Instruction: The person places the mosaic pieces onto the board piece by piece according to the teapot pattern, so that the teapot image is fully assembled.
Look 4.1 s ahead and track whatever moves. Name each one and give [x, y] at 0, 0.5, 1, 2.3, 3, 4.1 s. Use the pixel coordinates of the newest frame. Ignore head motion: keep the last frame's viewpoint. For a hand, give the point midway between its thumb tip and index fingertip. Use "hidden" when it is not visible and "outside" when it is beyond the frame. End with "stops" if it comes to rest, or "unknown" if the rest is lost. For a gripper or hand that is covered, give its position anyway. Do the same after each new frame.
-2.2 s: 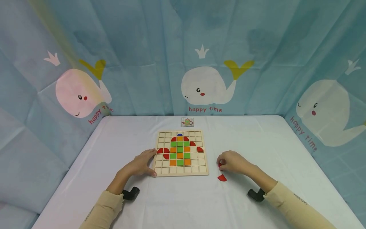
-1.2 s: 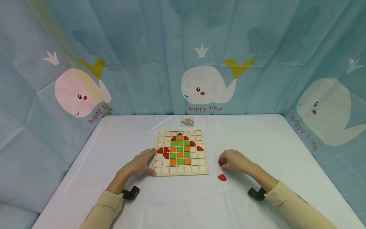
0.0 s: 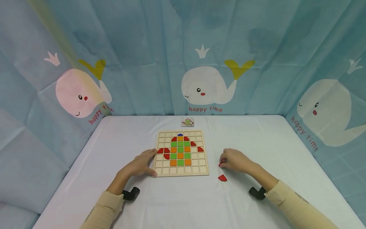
red quarter-circle mosaic piece: [221, 163] [222, 163] [223, 163] [213, 155] [201, 154] [201, 155]
right hand: [218, 168] [219, 166] [220, 168] [209, 159] [197, 157] [215, 170]

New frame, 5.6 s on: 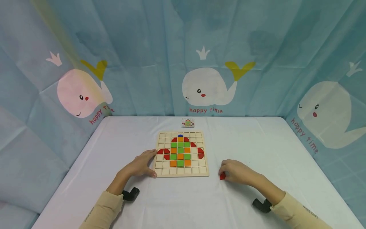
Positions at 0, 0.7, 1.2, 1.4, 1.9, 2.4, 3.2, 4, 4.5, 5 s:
red quarter-circle mosaic piece: [222, 176] [219, 162] [211, 158] [210, 158] [208, 157] [208, 157] [216, 164] [215, 163] [215, 162] [206, 157]
right hand: [220, 180] [216, 166] [208, 162] [206, 161] [204, 161] [204, 161] [213, 166] [212, 167] [211, 168] [201, 162]

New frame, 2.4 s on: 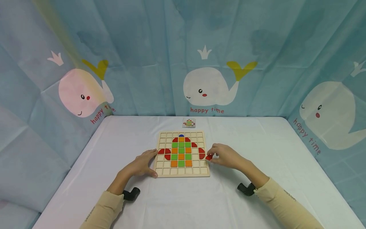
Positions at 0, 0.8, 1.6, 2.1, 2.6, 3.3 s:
red quarter-circle mosaic piece: [209, 157] [217, 164] [216, 163] [216, 162] [207, 157] hidden
right hand: [205, 161] [214, 166] [213, 167] [212, 168] [202, 162] unknown

